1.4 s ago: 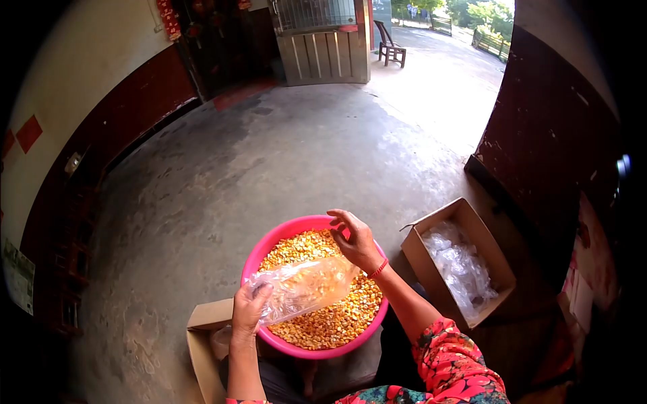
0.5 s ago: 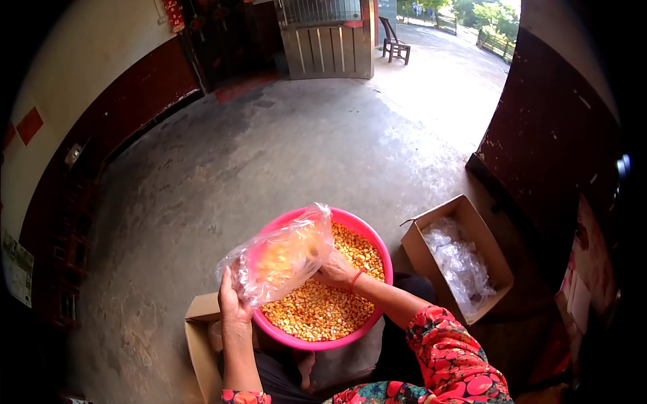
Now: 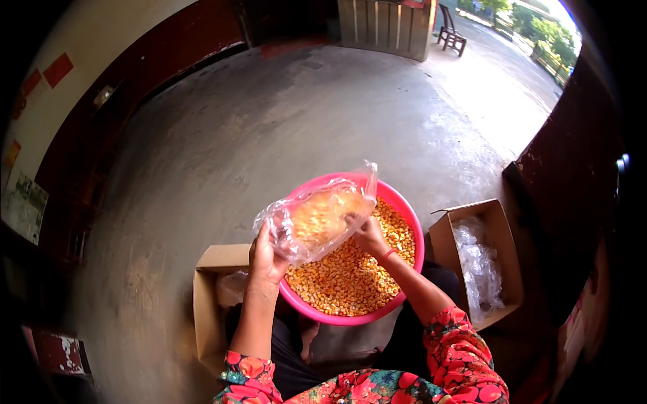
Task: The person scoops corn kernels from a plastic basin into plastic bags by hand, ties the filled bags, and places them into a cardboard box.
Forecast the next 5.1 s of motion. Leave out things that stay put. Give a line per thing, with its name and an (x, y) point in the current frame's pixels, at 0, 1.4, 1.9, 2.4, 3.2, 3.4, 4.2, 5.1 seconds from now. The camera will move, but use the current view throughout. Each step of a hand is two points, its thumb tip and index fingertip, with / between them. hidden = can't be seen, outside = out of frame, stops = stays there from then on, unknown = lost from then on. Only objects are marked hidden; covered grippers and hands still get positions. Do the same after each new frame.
clear plastic bag: (317, 217) (341, 219) (354, 219) (335, 218) (336, 220) (337, 220) (348, 218) (341, 223)
left hand: (264, 220)/(279, 215) (294, 225)/(296, 210) (323, 245)/(337, 232) (305, 230)/(299, 198) (306, 228)/(291, 196) (313, 227)/(290, 193) (321, 240)/(312, 199) (304, 240)/(319, 219)
right hand: (347, 219)/(343, 221) (352, 206)/(357, 179) (353, 190)/(356, 170) (351, 200)/(343, 185) (316, 267)/(306, 258) (317, 275)/(320, 272) (350, 199)/(345, 211) (340, 217)/(333, 207)

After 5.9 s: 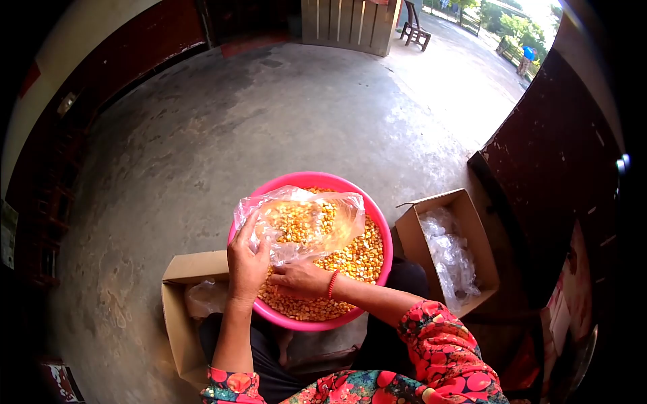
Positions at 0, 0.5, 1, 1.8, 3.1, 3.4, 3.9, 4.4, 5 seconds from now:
clear plastic bag: (300, 222) (300, 222) (300, 219) (317, 221) (309, 225) (305, 228) stops
left hand: (264, 238)/(257, 211) (266, 238)/(257, 210) (260, 239)/(255, 207) (291, 260)/(303, 227) (257, 230)/(258, 214) (268, 232)/(247, 204) (244, 215)/(257, 223) (255, 216)/(265, 224) (283, 231)/(277, 212)
right hand: (281, 288)/(279, 282) (279, 285)/(283, 280) (279, 260)/(287, 277) (334, 187)/(327, 197) (296, 306)/(284, 305) (284, 284)/(267, 269) (286, 286)/(288, 281) (276, 289)/(277, 291) (315, 200)/(313, 214)

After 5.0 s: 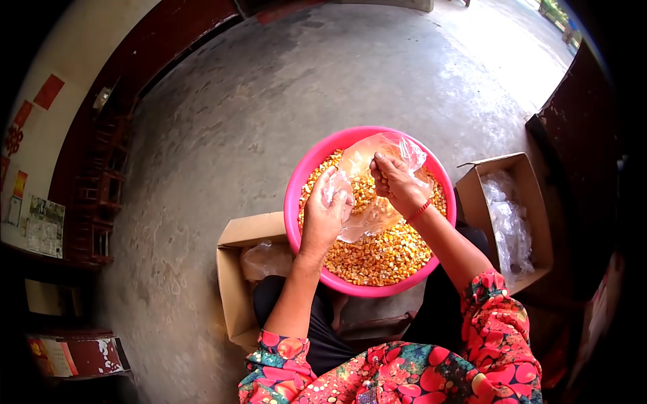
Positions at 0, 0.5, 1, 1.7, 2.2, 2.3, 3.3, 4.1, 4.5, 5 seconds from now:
left hand: (344, 189)/(336, 169) (330, 180)/(329, 165) (323, 178)/(331, 174) (328, 189)/(304, 152) (333, 196)/(313, 162) (328, 195)/(308, 159) (339, 200)/(322, 174) (321, 193)/(315, 162) (322, 201)/(343, 193) (338, 205)/(343, 186)
right hand: (376, 156)/(374, 171) (374, 163)/(363, 165) (342, 263)/(324, 251) (339, 258)/(342, 252) (332, 252)/(328, 251) (335, 250)/(334, 249) (359, 167)/(352, 178) (350, 264)/(338, 262) (339, 257)/(331, 254) (339, 257)/(344, 253)

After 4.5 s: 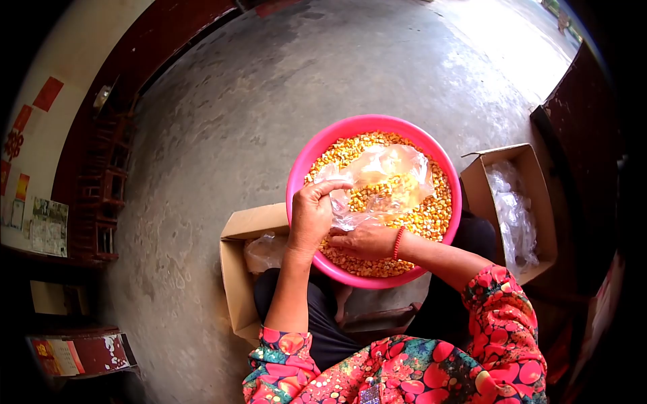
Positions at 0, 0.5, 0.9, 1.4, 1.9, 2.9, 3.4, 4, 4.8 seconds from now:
left hand: (324, 191)/(345, 183) (340, 195)/(345, 176) (341, 195)/(333, 164) (342, 195)/(334, 163) (341, 194)/(329, 162) (339, 190)/(328, 162) (336, 189)/(327, 156) (337, 191)/(328, 160) (346, 196)/(336, 163)
right hand: (342, 249)/(334, 246) (342, 249)/(347, 244) (332, 250)/(345, 257) (374, 153)/(372, 165) (370, 154)/(366, 161) (345, 253)/(353, 245) (345, 243)/(352, 240) (343, 249)/(351, 246) (383, 154)/(374, 160)

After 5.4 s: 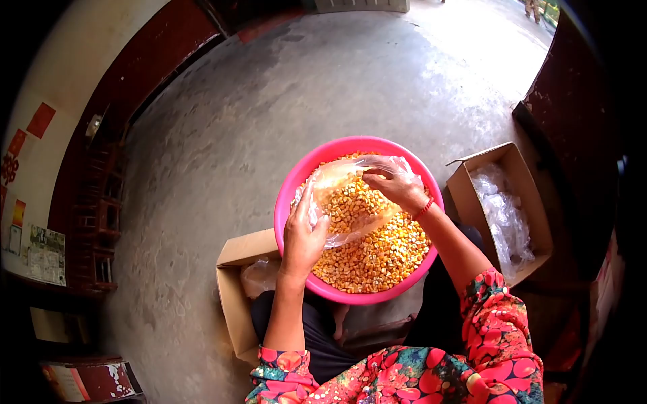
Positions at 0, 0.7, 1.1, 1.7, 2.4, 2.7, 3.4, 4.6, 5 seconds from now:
clear plastic bag: (352, 199) (362, 191) (362, 191) (362, 191) (357, 195) (358, 194) (363, 190) stops
left hand: (324, 217)/(309, 183) (324, 218)/(331, 198) (325, 216)/(323, 194) stops
right hand: (363, 178)/(357, 167) (348, 258)/(348, 273) (324, 258)/(314, 249) (328, 258)/(332, 255) (359, 170)/(363, 189) (366, 162)/(359, 172) (333, 275)/(317, 267) (323, 268)/(330, 263) (330, 236)/(339, 251)

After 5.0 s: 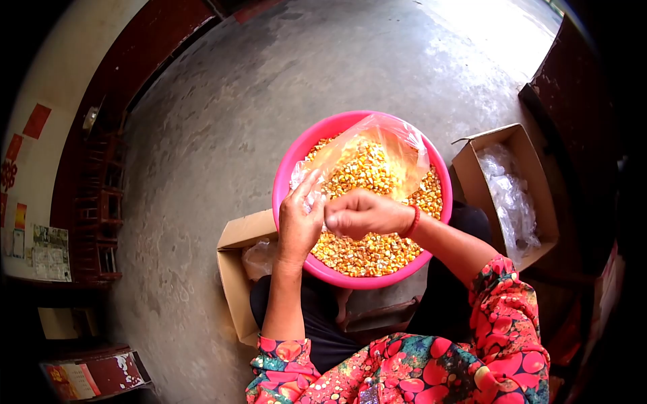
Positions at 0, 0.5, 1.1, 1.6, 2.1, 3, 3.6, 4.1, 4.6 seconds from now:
right hand: (329, 219)/(340, 235) (367, 133)/(364, 150) (339, 270)/(332, 274) (328, 245)/(332, 239) (334, 255)/(341, 249) (366, 140)/(367, 157) (354, 244)/(350, 251) (330, 248)/(318, 237) (341, 254)/(348, 248)

